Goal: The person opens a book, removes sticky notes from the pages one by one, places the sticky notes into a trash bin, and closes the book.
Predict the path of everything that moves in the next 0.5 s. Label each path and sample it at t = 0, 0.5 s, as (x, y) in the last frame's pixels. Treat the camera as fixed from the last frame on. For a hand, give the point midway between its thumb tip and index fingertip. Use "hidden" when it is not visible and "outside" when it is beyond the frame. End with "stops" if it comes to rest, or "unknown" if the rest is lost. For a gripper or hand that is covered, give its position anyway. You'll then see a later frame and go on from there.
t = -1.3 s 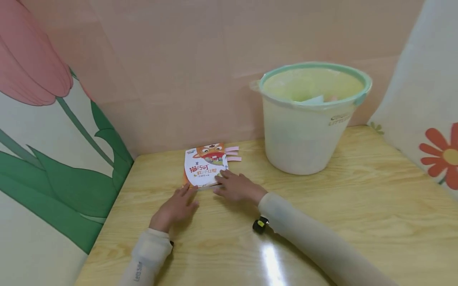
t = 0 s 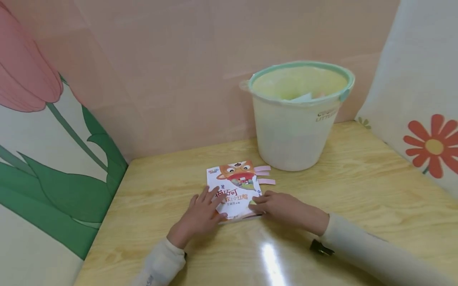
children's picture book: (235, 191) (253, 203)
left hand: (238, 204) (257, 225)
right hand: (267, 210) (293, 228)

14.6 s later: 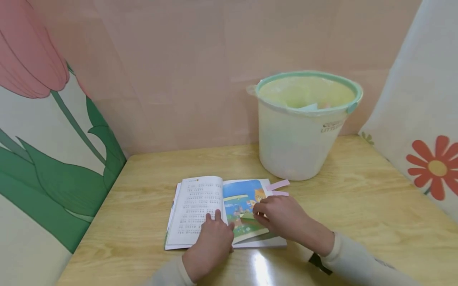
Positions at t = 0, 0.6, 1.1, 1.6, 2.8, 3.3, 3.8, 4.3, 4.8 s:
yellow square sticky note: (250, 214) (251, 213) (253, 211) (254, 210) (257, 208) (257, 207) (258, 206) (259, 204) (260, 203)
right hand: (268, 216) (271, 214) (273, 211) (275, 209) (278, 205) (279, 204) (280, 203) (281, 201) (283, 199)

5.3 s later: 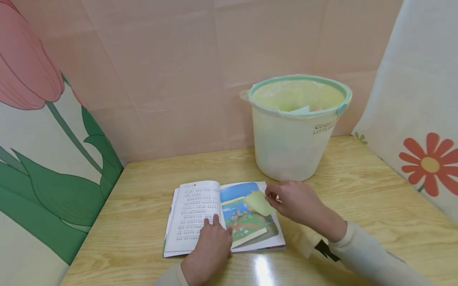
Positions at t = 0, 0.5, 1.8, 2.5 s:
yellow square sticky note: (259, 203) (262, 198) (265, 178) (275, 140)
right hand: (281, 199) (282, 197) (285, 177) (299, 138)

